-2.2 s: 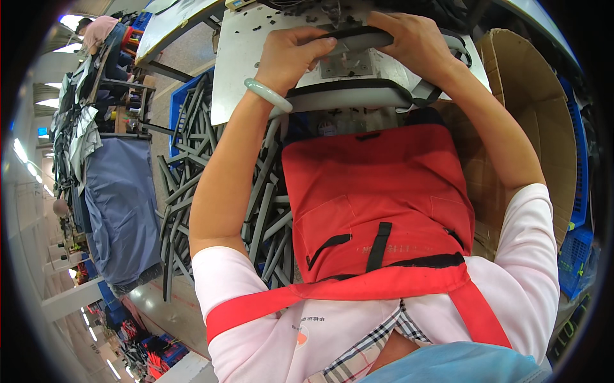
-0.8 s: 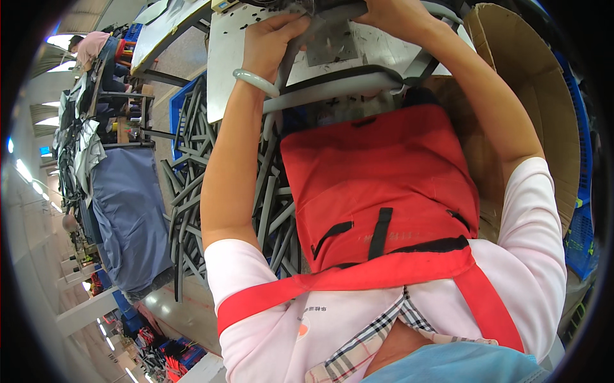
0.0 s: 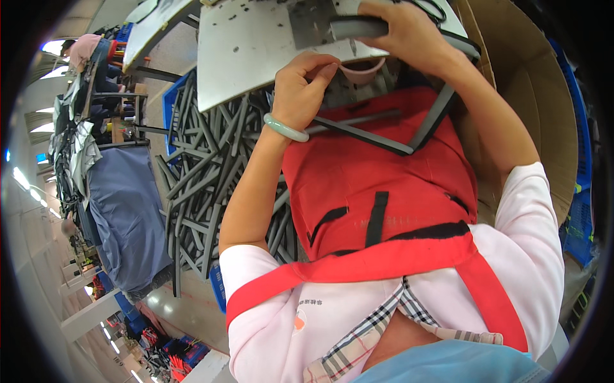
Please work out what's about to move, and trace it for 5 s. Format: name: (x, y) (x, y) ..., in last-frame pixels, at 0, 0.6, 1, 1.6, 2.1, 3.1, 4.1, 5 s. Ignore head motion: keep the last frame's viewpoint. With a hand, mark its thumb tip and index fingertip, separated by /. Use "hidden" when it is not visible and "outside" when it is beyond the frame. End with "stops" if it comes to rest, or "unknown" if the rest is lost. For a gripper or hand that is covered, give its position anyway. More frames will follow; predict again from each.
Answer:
chain of gray strips with black edging: (398, 146) (424, 144) (419, 99) (340, 91) (301, 18) (293, 101) (318, 74) (311, 103)
bundle of gray strips: hidden hidden hidden (422, 74) outside (343, 92) (420, 75) (390, 104)
left hand: (334, 71)/(336, 64) (463, 97)/(454, 62) (428, 94)/(434, 94) (338, 83)/(337, 71) (297, 15)/(293, 14) (336, 34)/(329, 36) (315, 78)/(320, 72) (330, 87)/(327, 96)

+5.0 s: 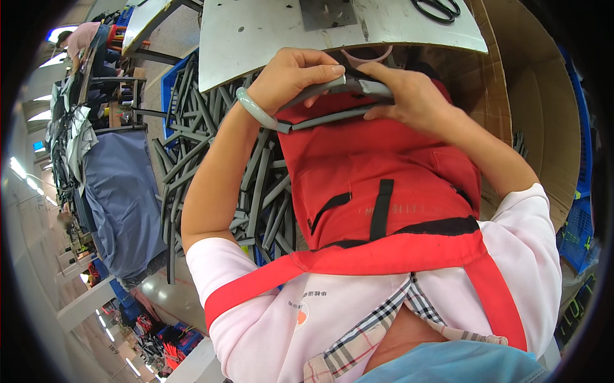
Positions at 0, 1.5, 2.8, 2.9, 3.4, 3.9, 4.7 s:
chain of gray strips with black edging: (321, 88) (267, 96) outside outside (257, 20) (280, 118) (329, 39)
bundle of gray strips: (403, 96) (369, 69) outside outside (393, 24) (375, 68) (454, 18)
left hand: (343, 72)/(339, 82) (335, 10)/(328, 16) outside outside outside outside (331, 39)/(333, 42)
right hand: (372, 104)/(362, 70) (336, 82)/(324, 69) outside outside outside (356, 72)/(342, 54) (423, 12)/outside

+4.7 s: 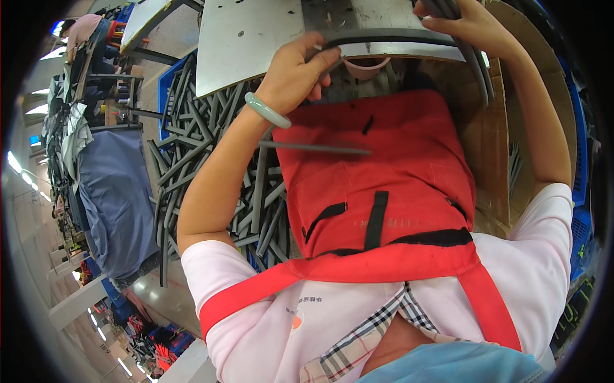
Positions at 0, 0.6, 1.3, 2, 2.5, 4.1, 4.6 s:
chain of gray strips with black edging: (331, 48) (314, 92) (313, 5) (288, 66) (298, 126) hidden hidden
bundle of gray strips: (460, 34) (416, 71) outside (414, 6) (394, 95) (510, 154) hidden
chain of gray strips with black edging: hidden hidden hidden hidden hidden (386, 161) (346, 87)
left hand: (334, 49)/(336, 51) (343, 71)/(338, 92) outside (304, 11)/(306, 12) (258, 118)/(258, 113) (370, 170)/(371, 170) (353, 81)/(352, 81)
right hand: (429, 26)/(427, 11) (404, 80)/(399, 51) (393, 9)/outside (407, 27)/(408, 7) (388, 113)/(380, 86) (521, 106)/(521, 95) (403, 86)/(395, 65)

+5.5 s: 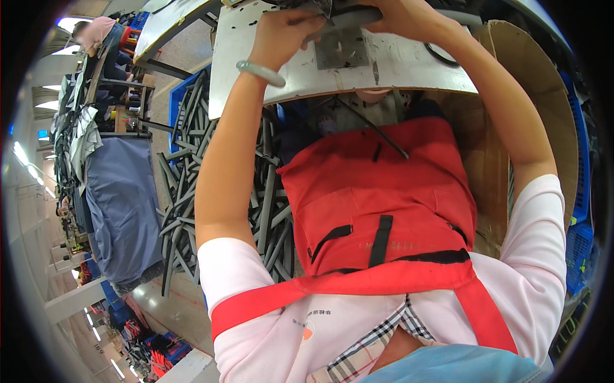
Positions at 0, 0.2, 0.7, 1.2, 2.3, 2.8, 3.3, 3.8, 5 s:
chain of gray strips with black edging: (317, 24) (302, 22) (337, 91) (342, 118) (328, 52) (319, 36) (308, 34) (298, 97) (362, 122)
bundle of gray strips: (398, 14) (377, 12) (374, 96) (391, 139) (425, 44) (409, 26) (413, 16) (397, 93) (425, 109)
left hand: (321, 22)/(318, 21) (304, 14)/(311, 16) (359, 67)/(354, 64) (350, 104)/(354, 101) (337, 49)/(337, 47) (325, 31)/(324, 29) (318, 20)/(323, 22) (346, 45)/(336, 49) (373, 133)/(375, 127)
right hand: (372, 28)/(367, 9) (376, 17)/outside (338, 121)/(330, 114) (357, 145)/(345, 134) (389, 54)/(386, 28) (381, 38)/(374, 11) (376, 28)/(374, 4) (355, 109)/(342, 96) (409, 130)/(399, 98)

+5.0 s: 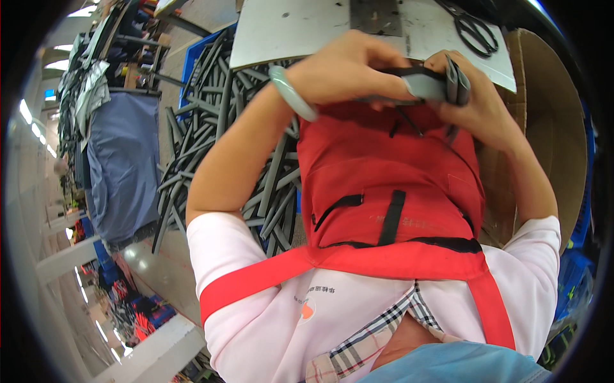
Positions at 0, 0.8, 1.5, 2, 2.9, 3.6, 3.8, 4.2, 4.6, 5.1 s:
chain of gray strips with black edging: (393, 84) (361, 0) (333, 72) (340, 63) (354, 1) (344, 23) (397, 57) (339, 63) (360, 14) outside
bundle of gray strips: (456, 84) (449, 6) (421, 87) (464, 42) (477, 20) (421, 75) (403, 89) (474, 47) (485, 37) (482, 33)
left hand: (405, 94)/(405, 91) outside (406, 24)/(399, 22) (361, 51)/(365, 57) outside (364, 12)/(359, 15) (427, 28)/(421, 30) (355, 17)/(373, 54) (366, 10)/(360, 5) outside
right hand: (437, 102)/(432, 69) (416, 13)/outside (369, 84)/(358, 74) (447, 63)/(444, 28) (445, 16)/outside (418, 75)/(405, 55) (355, 96)/(353, 88) (456, 54)/(457, 14) (457, 29)/(458, 10) (451, 14)/(460, 6)

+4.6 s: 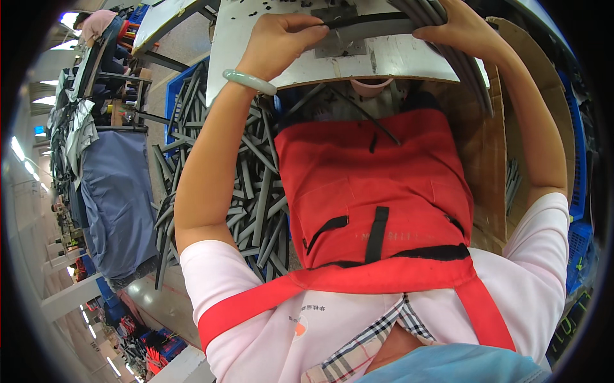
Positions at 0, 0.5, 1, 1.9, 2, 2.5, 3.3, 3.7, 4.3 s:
chain of gray strips with black edging: (321, 38) (314, 23) (274, 60) (353, 94) (352, 99) (353, 114) (317, 94) (309, 113) (310, 87)
bundle of gray strips: (449, 38) (446, 35) (459, 42) (447, 72) (449, 80) (428, 145) (412, 123) (414, 115) (395, 109)
left hand: (327, 34)/(321, 28) (321, 17)/(316, 16) (301, 17)/(298, 21) (338, 106)/(345, 84) (332, 110)/(334, 99) (349, 120)/(338, 133) (324, 84)/(322, 101) (328, 99)/(328, 111) (322, 62)/(338, 68)
right hand: (418, 37)/(419, 15) (412, 21)/(421, 11) (438, 43)/(428, 16) (427, 75)/(421, 38) (428, 80)/(422, 56) (429, 167)/(407, 129) (403, 144)/(387, 102) (415, 136)/(398, 108) (398, 126)/(382, 90)

